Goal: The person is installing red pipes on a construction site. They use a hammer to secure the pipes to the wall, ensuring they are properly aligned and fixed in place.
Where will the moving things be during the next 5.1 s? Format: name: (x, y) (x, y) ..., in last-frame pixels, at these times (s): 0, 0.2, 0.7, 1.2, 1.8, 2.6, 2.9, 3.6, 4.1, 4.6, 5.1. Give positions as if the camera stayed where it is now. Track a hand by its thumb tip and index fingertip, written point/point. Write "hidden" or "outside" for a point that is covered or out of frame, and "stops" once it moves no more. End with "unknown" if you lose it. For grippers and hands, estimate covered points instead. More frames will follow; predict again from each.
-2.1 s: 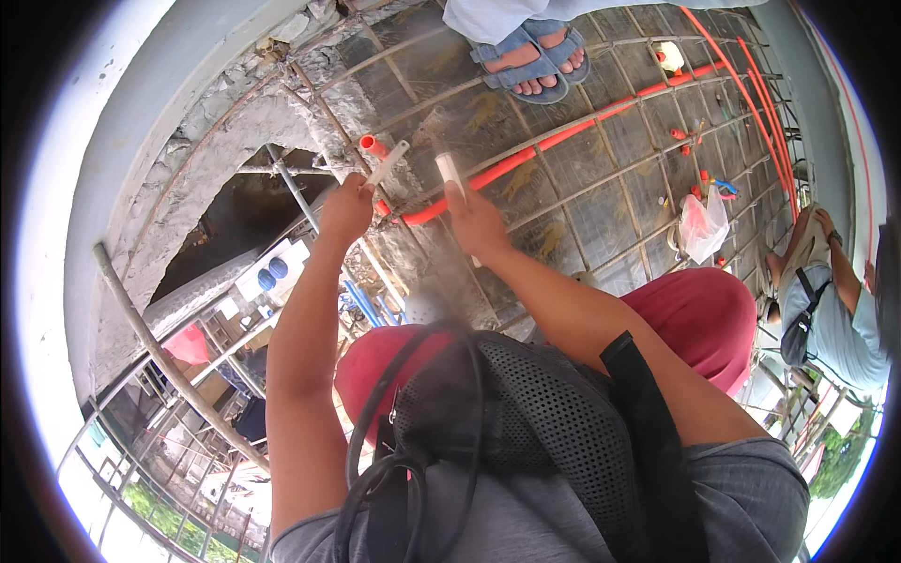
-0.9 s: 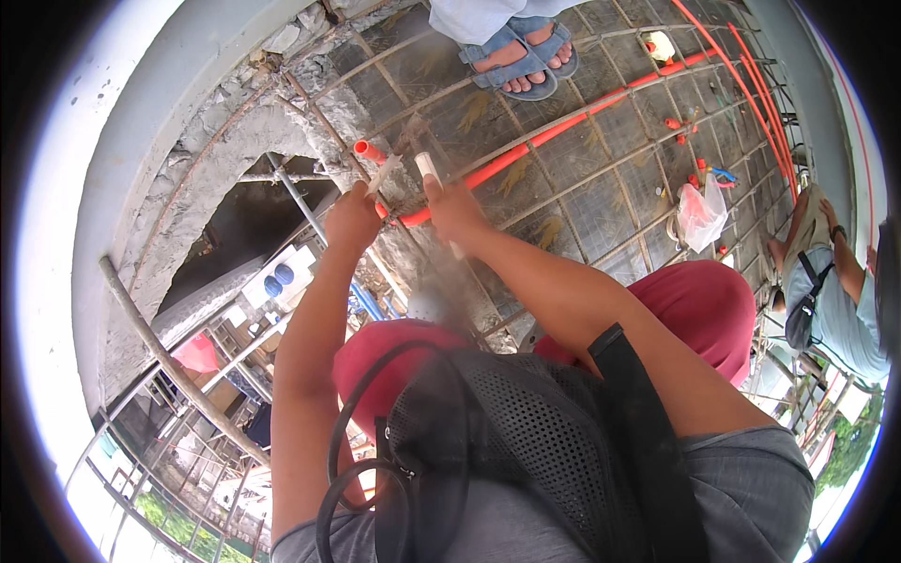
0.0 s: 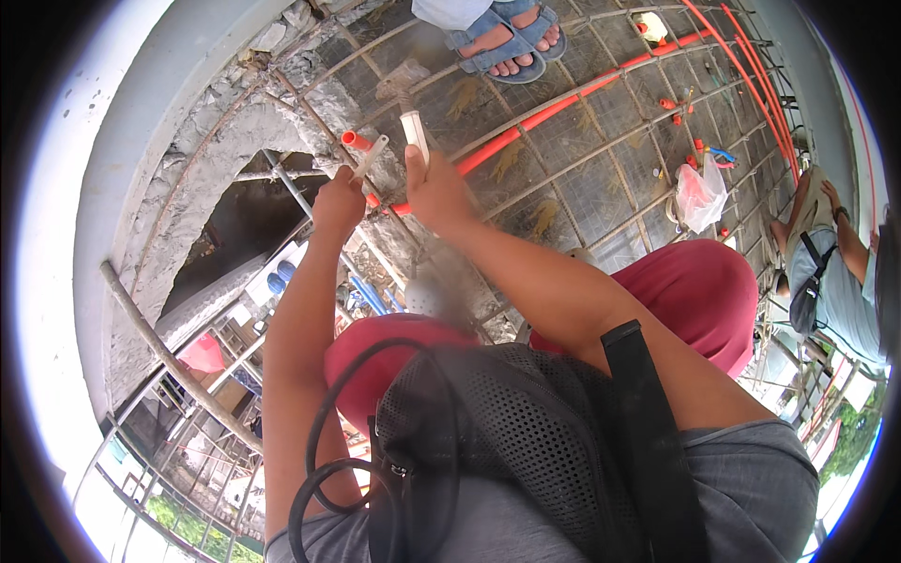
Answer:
hammer with white handle: (414, 134) (412, 154) (418, 132) (409, 156) (421, 140) (411, 132) (412, 149) (420, 137) (414, 145) (417, 159) (415, 146)

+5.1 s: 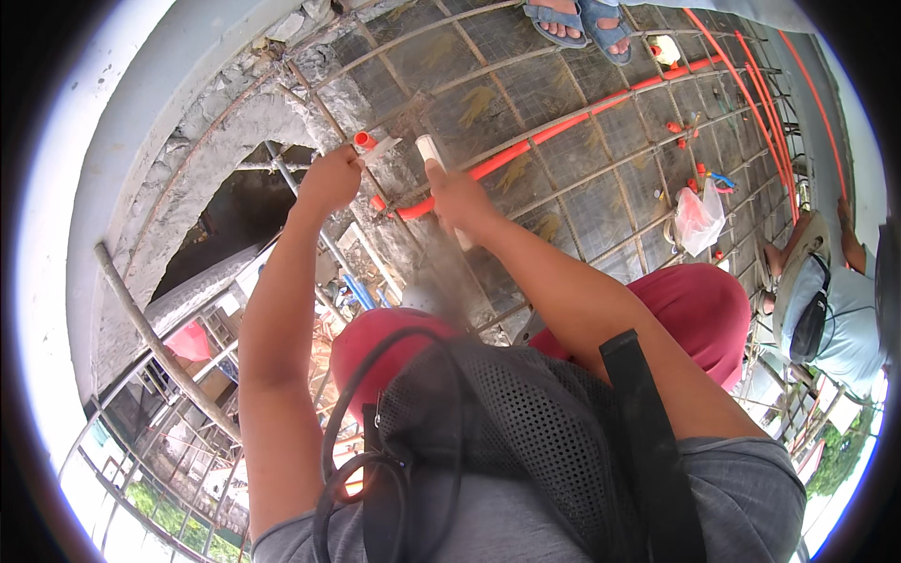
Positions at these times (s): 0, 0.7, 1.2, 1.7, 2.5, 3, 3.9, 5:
hammer with white handle: (429, 153) (453, 142) (445, 148) (440, 157) (486, 143) (470, 134) (488, 146) (488, 146)
short white pipe with nail tip: (373, 155) (383, 170) (381, 158) (382, 157) (367, 187) (377, 207) (386, 291) (393, 139)
left hand: (358, 165)/(351, 166) (374, 196)/(368, 189) (376, 179)/(365, 178) (376, 179)/(366, 178) (357, 219)/(349, 212) (387, 251)/(384, 236) (360, 309)/(368, 289) (482, 358)/(489, 332)
right hand: (433, 164)/(438, 197) (450, 152)/(452, 187) (438, 165)/(445, 187) (438, 171)/(444, 191) (479, 158)/(493, 170) (426, 170)/(441, 160) (395, 288)/(410, 291) (391, 142)/(398, 155)

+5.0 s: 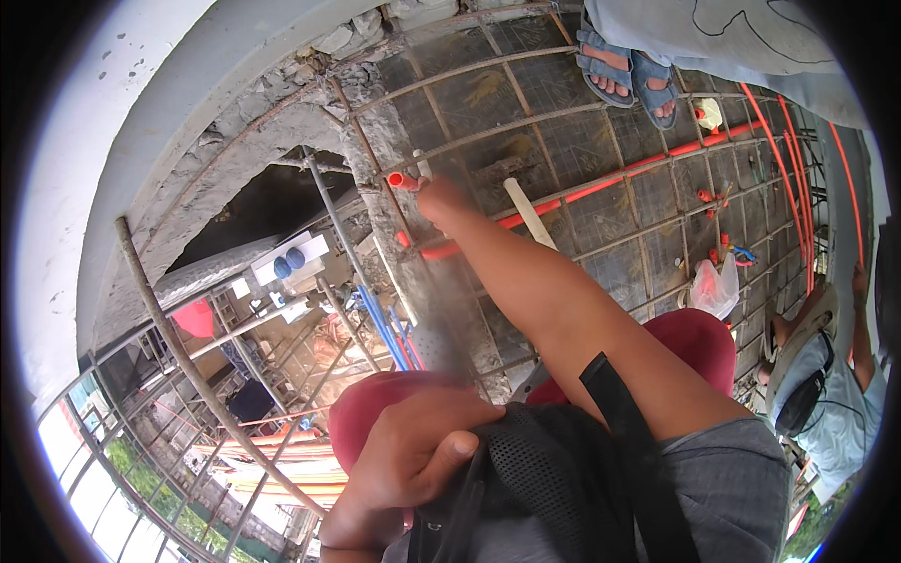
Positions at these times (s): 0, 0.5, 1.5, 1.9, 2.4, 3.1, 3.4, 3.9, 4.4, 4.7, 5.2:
short white pipe with nail tip: (427, 175) (425, 178) (421, 168) (436, 170) (439, 168) (433, 181) (439, 183) (436, 180) (438, 192) (446, 187) (456, 198)
left hand: (481, 438)/(491, 410) (473, 449)/(478, 419) (473, 434)/(479, 413) (467, 417)/(474, 397) (472, 420)/(479, 399) (479, 430)/(484, 408) (482, 436)/(487, 415) (479, 435)/(483, 413) (480, 439)/(483, 415) (488, 444)/(490, 420) (497, 440)/(495, 424)
right hand: (424, 178)/(429, 191) (422, 177)/(428, 186) (418, 169)/(425, 172) (431, 166)/(428, 183) (434, 169)/(435, 181) (431, 183)/(439, 187) (434, 188)/(445, 202) (429, 190)/(436, 196) (435, 203)/(447, 210) (438, 197)/(449, 207) (443, 197)/(452, 213)

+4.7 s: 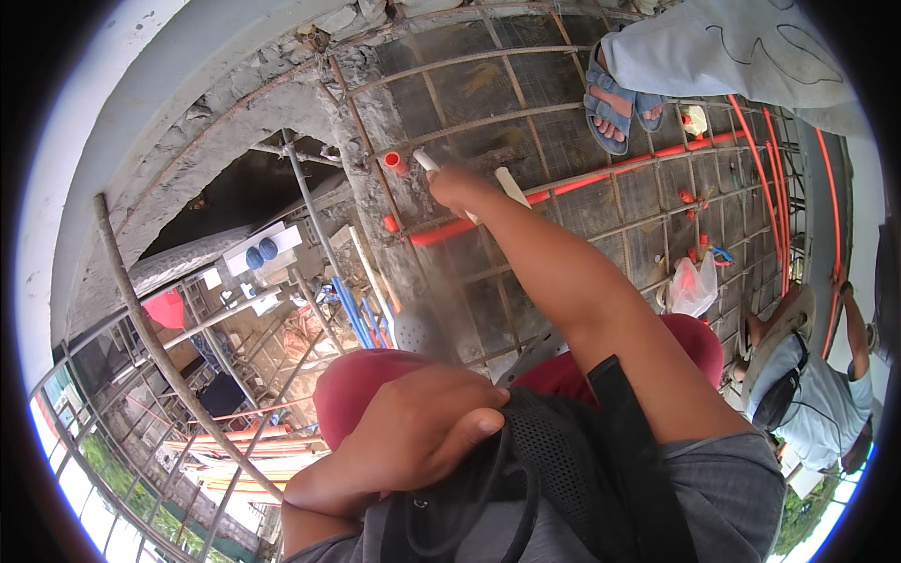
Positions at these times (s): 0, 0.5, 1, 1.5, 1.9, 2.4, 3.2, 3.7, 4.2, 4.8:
hammer with white handle: (510, 186) (510, 186) (510, 186) (510, 186) (510, 186) (510, 186) (510, 186) (553, 172) (650, 265) (637, 278)
short white pipe with nail tip: (436, 173) (444, 185) (448, 186) (440, 181) (433, 191) (431, 182) (524, 172) (575, 166) (673, 265) (638, 289)
long red pipe with bent end: (576, 184) (576, 184) (576, 184) (576, 184) (576, 184) (576, 184) (576, 184) (540, 186) (574, 174) (582, 162)
left hand: (502, 421)/(495, 399) (512, 416)/(502, 402) (509, 416)/(500, 407) (505, 423)/(493, 414) (496, 418)/(490, 407) (492, 421)/(485, 407) (377, 219)/(370, 225) (388, 196)/(383, 199) (383, 194)/(388, 191) (378, 190)/(383, 191)
right hand: (428, 182)/(437, 194) (431, 184)/(440, 200) (429, 177)/(441, 191) (434, 179)/(436, 190) (426, 198)/(427, 200) (428, 190)/(434, 194) (508, 191)/(537, 180) (563, 208)/(580, 165) (666, 298)/(669, 263) (643, 318)/(649, 285)

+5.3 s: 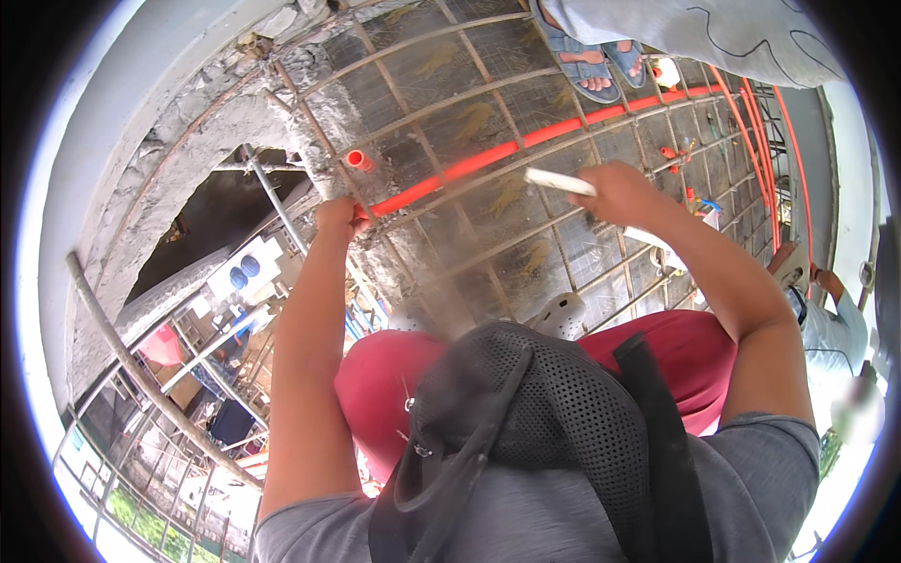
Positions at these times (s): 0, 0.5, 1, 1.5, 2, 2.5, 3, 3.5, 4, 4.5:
short white pipe with nail tip: (569, 184) (462, 170) (461, 149) stops
long red pipe with bent end: (548, 134) (531, 136) (530, 128) (529, 127) (523, 131) (524, 131) (522, 129) (525, 128) (524, 128) (533, 124)
left hand: (355, 200)/(359, 202) (366, 226)/(357, 206) (369, 215)/(364, 198) (366, 214)/(360, 198) (364, 218)/(351, 205) (350, 213)/(350, 193) (350, 207)/(355, 189) (366, 215)/(361, 198) stops
right hand: (582, 204)/(578, 190) (480, 175)/(467, 165) (463, 163)/(462, 151) (466, 165)/(462, 150) (468, 161)/(464, 145) (465, 162)/(468, 149) (467, 160)/(464, 147) (471, 161)/(464, 146) (472, 162)/(465, 147) (467, 166)/(462, 155)

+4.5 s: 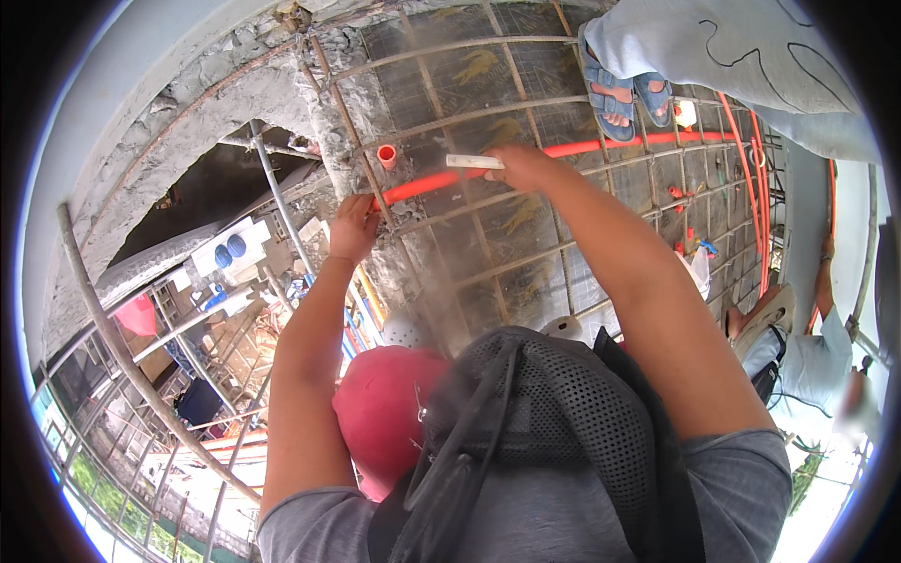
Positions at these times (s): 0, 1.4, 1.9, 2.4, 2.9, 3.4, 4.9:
hammer with white handle: (684, 265) (684, 265) (684, 265) (684, 265) (684, 265) (679, 286) (561, 252)
short white pipe with nail tip: (481, 162) (466, 146) (444, 179) (350, 201) (351, 200) (337, 226) (377, 192)
long red pipe with bent end: (565, 149) (554, 122) stops
left hand: (375, 215)/(373, 200) (386, 178)/(400, 171) (364, 174)/(373, 180) (364, 194)/(376, 187) (368, 211)/(364, 176) (331, 257)/(339, 216) (360, 215)/(353, 202)
right hand: (487, 179)/(482, 167) (473, 168)/(484, 162) (439, 208)/(443, 206) (477, 232)/(487, 218) (589, 279)/(589, 264) (613, 247)/(619, 232) (495, 231)/(496, 241)

